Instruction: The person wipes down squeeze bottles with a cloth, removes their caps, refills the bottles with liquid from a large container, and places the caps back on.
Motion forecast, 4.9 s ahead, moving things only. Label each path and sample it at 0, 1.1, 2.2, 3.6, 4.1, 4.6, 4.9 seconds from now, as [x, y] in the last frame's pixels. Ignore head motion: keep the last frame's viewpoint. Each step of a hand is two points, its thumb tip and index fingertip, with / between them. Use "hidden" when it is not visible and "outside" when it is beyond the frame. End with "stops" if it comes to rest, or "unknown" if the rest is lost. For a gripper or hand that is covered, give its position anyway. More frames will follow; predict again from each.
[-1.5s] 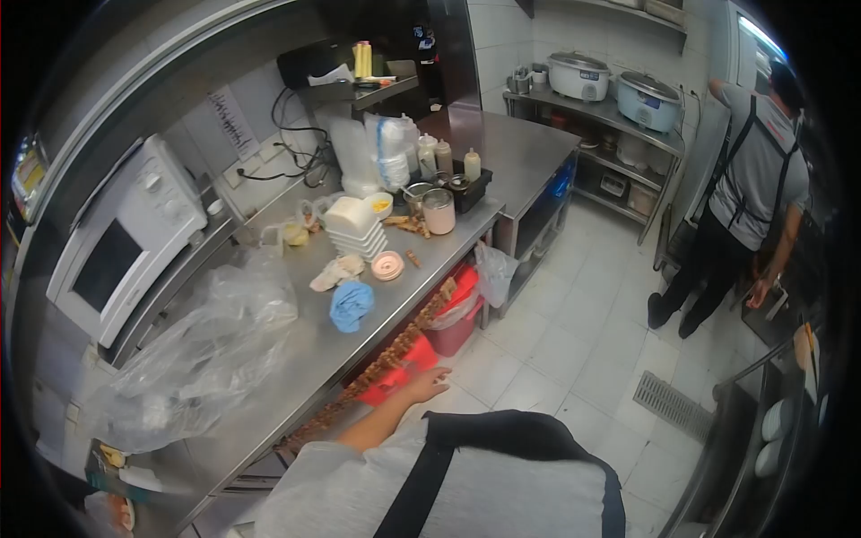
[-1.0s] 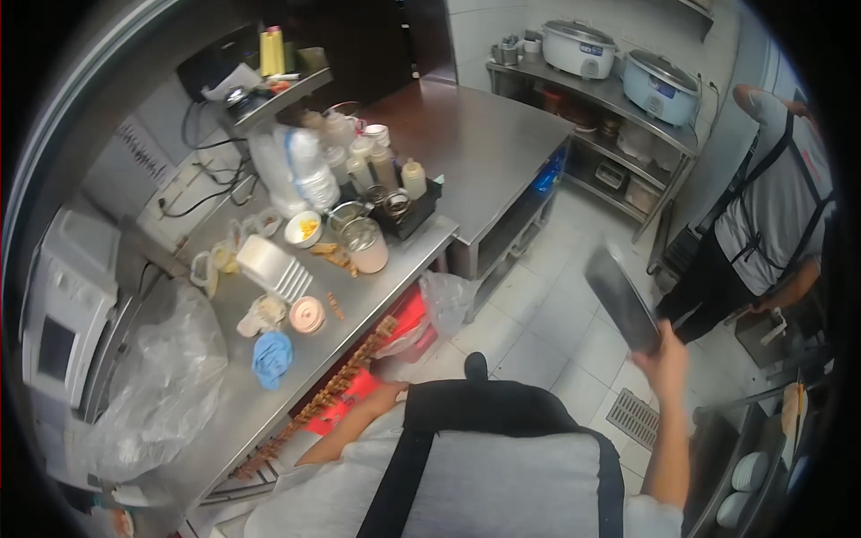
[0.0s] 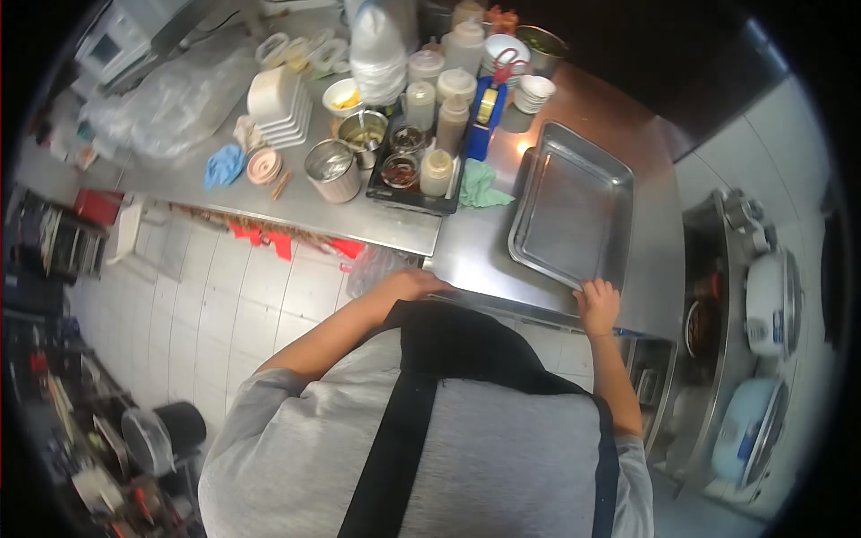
rectangular metal tray: [574, 208] [580, 186] stops
small squeeze bottle of brown sauce: [452, 125] [454, 119] [497, 232] [501, 229] [499, 227] [507, 245] [492, 251]
small bottle cap: [455, 106] [456, 110] [509, 219] [509, 219] [502, 220] [513, 238] [496, 246]
left hand: [435, 305]/[450, 290] [473, 273]/[488, 254] [492, 276]/[479, 223] [218, 155]/[206, 130] [514, 244]/[495, 203] [510, 276]/[520, 248] [491, 281]/[509, 249]
right hand: [576, 294]/[584, 285] [441, 138]/[466, 113] [516, 259]/[530, 207] [549, 248]/[561, 220] [486, 229]/[506, 209] [497, 250]/[514, 229] [509, 259]/[494, 246]

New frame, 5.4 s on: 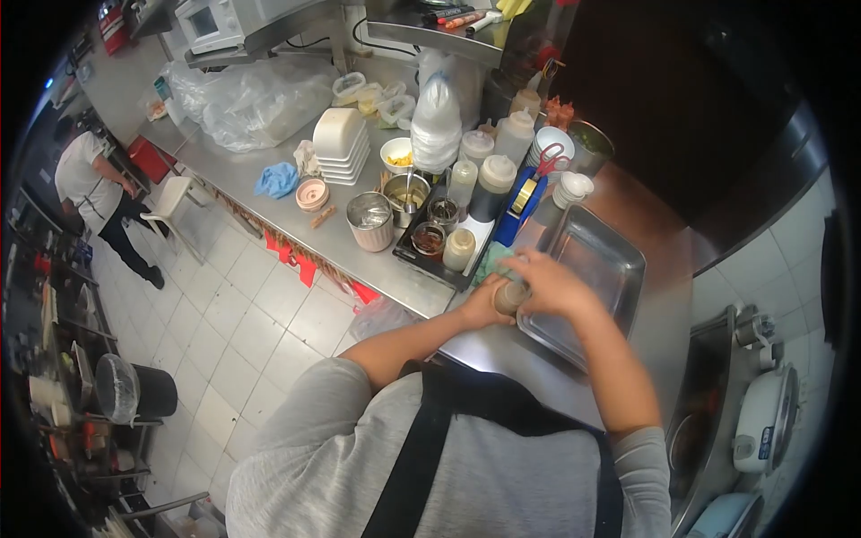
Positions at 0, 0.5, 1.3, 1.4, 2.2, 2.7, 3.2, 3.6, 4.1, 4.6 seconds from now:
rectangular metal tray: [595, 276] [595, 276] [587, 287] [593, 286] [616, 298] stops
small bottle cap: [515, 292] [510, 294] [510, 292] [510, 292] [510, 292] [510, 292] [510, 292] [512, 275] hidden hidden
wide squeeze bottle of dark sauce: [475, 151] [470, 147] [662, 241] [652, 318] [603, 364] [599, 427] [511, 368] [506, 341] stops
wide translucent nozzle cap: [478, 143] [535, 160] [686, 235] [669, 312] [630, 357] [629, 438] [530, 373] [513, 334] stops
left hand: [512, 325]/[518, 290] [497, 331]/[487, 271] [538, 318]/[530, 311] [549, 316]/[540, 308] [581, 409]/[595, 344] [549, 458]/[596, 424] [509, 384]/[507, 341] [502, 368]/[496, 317] [512, 313]/[502, 279] [518, 312]/[514, 279]
right hand: [520, 304]/[506, 263] [481, 162]/[470, 136] [670, 268]/[680, 206] [655, 341]/[668, 288] [606, 364]/[629, 324] [630, 463]/[626, 428] [522, 390]/[522, 350] [503, 311]/[519, 284] [502, 303]/[503, 285] [518, 295]/[518, 273]

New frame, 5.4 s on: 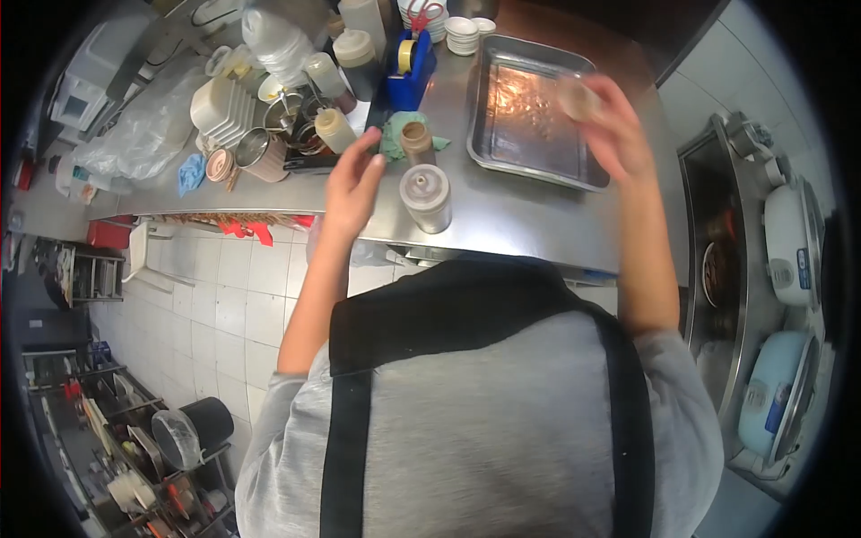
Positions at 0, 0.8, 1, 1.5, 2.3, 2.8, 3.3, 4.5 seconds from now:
small bottle cap: [579, 101] [609, 168] [530, 179] hidden hidden hidden hidden outside
wide squeeze bottle of dark sauce: [426, 199] [426, 199] [426, 199] [448, 189] [433, 184] [424, 178] [393, 185] [359, 472]
wide translucent nozzle cap: [424, 186] [424, 186] [424, 186] [449, 174] [433, 169] [440, 168] [466, 137] [499, 531]
left hand: [380, 161]/[376, 133] [525, 198]/[565, 138] [415, 205]/[459, 161] [433, 201]/[452, 165] [421, 196]/[443, 154] [427, 187]/[442, 149] [452, 161]/[468, 113] [504, 534]/[512, 532]
right hand: [594, 111]/[584, 80] [618, 169]/[611, 153] [541, 178]/[530, 163] [432, 209]/[453, 154] [424, 204]/[444, 154] [419, 206]/[445, 159] [417, 209]/[456, 173] outside

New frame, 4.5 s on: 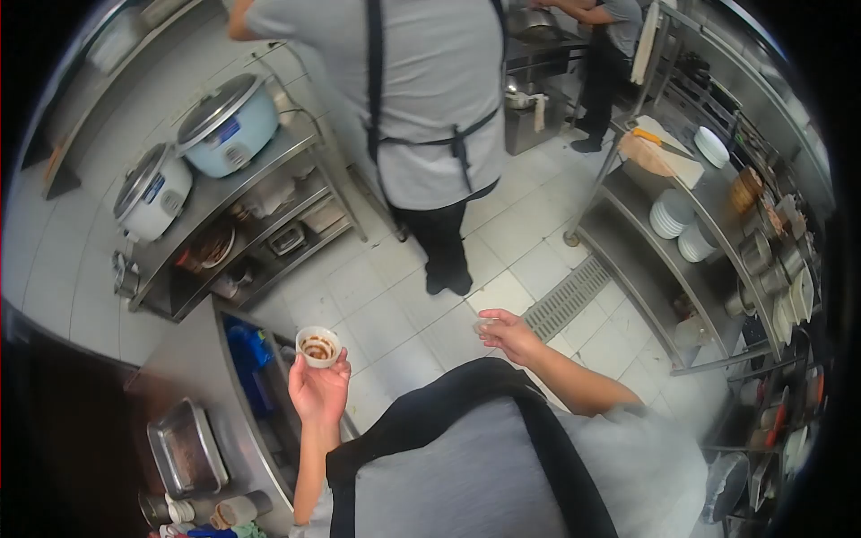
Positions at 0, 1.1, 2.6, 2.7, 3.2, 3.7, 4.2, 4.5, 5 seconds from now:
small squeeze bottle of brown sauce: [222, 507] [222, 507] [222, 507] [222, 507] [224, 534] outside [223, 520] [217, 514] [209, 515]
small bottle cap: [483, 327] hidden [189, 526] outside outside outside [214, 519] [210, 512] [205, 513]
wide squeeze bottle of dark sauce: [242, 510] hidden [237, 527] [238, 527] [232, 524] [232, 524] [233, 518] [228, 511] [230, 507]
wide translucent nozzle cap: [318, 347] [563, 204] [218, 516] [220, 517] [220, 521] [220, 521] [225, 511] [219, 507] [216, 509]
left hand: [296, 355]/[310, 336] [551, 193]/[564, 200] [231, 519]/[208, 509] [234, 519]/[210, 510] outside outside [224, 517]/[218, 516] [222, 511]/[210, 509] outside
right hand: [484, 328]/[481, 314] [622, 374]/[633, 375] [200, 494]/[186, 474] [187, 506]/[171, 492] [214, 522]/[209, 530] [198, 509]/[182, 509] [257, 510]/[231, 493] [252, 507]/[231, 492] [253, 451]/[232, 435]

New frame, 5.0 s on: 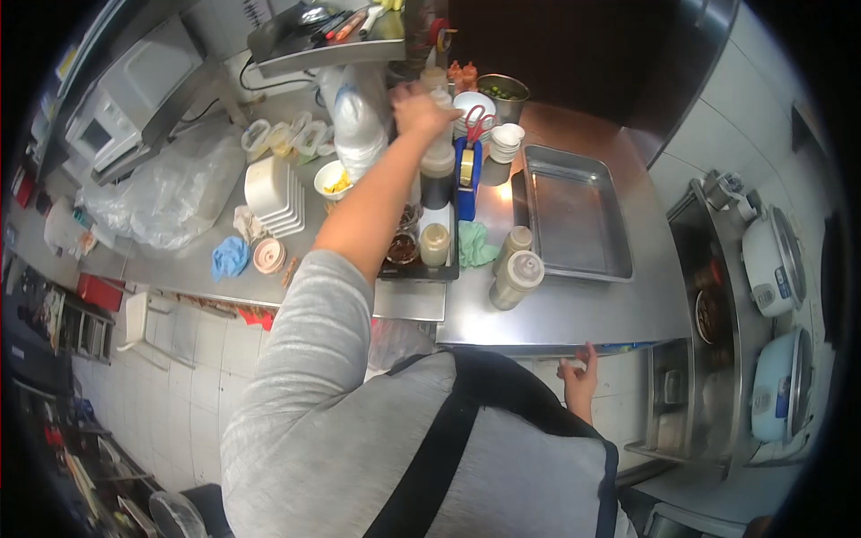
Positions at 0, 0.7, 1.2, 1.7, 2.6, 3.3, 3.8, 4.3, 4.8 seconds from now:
tall squeeze bottle with red residue: [439, 108] [537, 87] [583, 381] [570, 415] [630, 360] [610, 383] [581, 356] [549, 341] [576, 286]
white nozzle cap: [440, 98] [536, 8] [636, 373] [610, 407] [643, 329] [618, 341] [586, 316] [550, 308] [484, 313]
left hand: [460, 113]/[412, 84] [559, 41]/[539, 7] [585, 461]/[674, 369] [586, 460]/[653, 377] [641, 358]/[653, 304] [634, 337]/[629, 313] [586, 331]/[597, 309] [557, 321]/[567, 293] [476, 324]/[497, 299]
right hand: [563, 362]/[588, 342] [610, 357]/[638, 342] [536, 436]/[561, 339] [529, 460]/[560, 384] [596, 375]/[644, 353] [594, 397]/[615, 337] [556, 367]/[582, 310] [527, 352]/[556, 298] [557, 291]/[596, 267]

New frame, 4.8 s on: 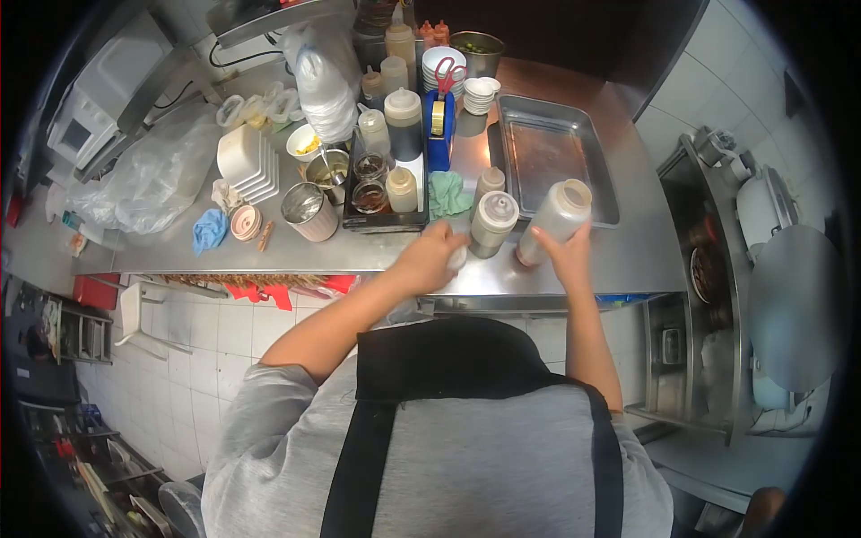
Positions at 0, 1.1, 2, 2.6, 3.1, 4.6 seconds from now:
tall squeeze bottle with yellowish liquid: [394, 74] [394, 74] [438, 62] [525, 283] [489, 251] [491, 224]
left hand: [449, 269]/[469, 241] [339, 290]/[339, 277] [385, 187]/[335, 95] [478, 306]/[496, 260] [426, 300]/[463, 245] [414, 260]/[486, 242]
right hand: [534, 230]/[575, 205] [389, 72]/[383, 37] [409, 36]/outside [535, 257]/[561, 236] [498, 209]/[517, 181] [661, 158]/[656, 132]

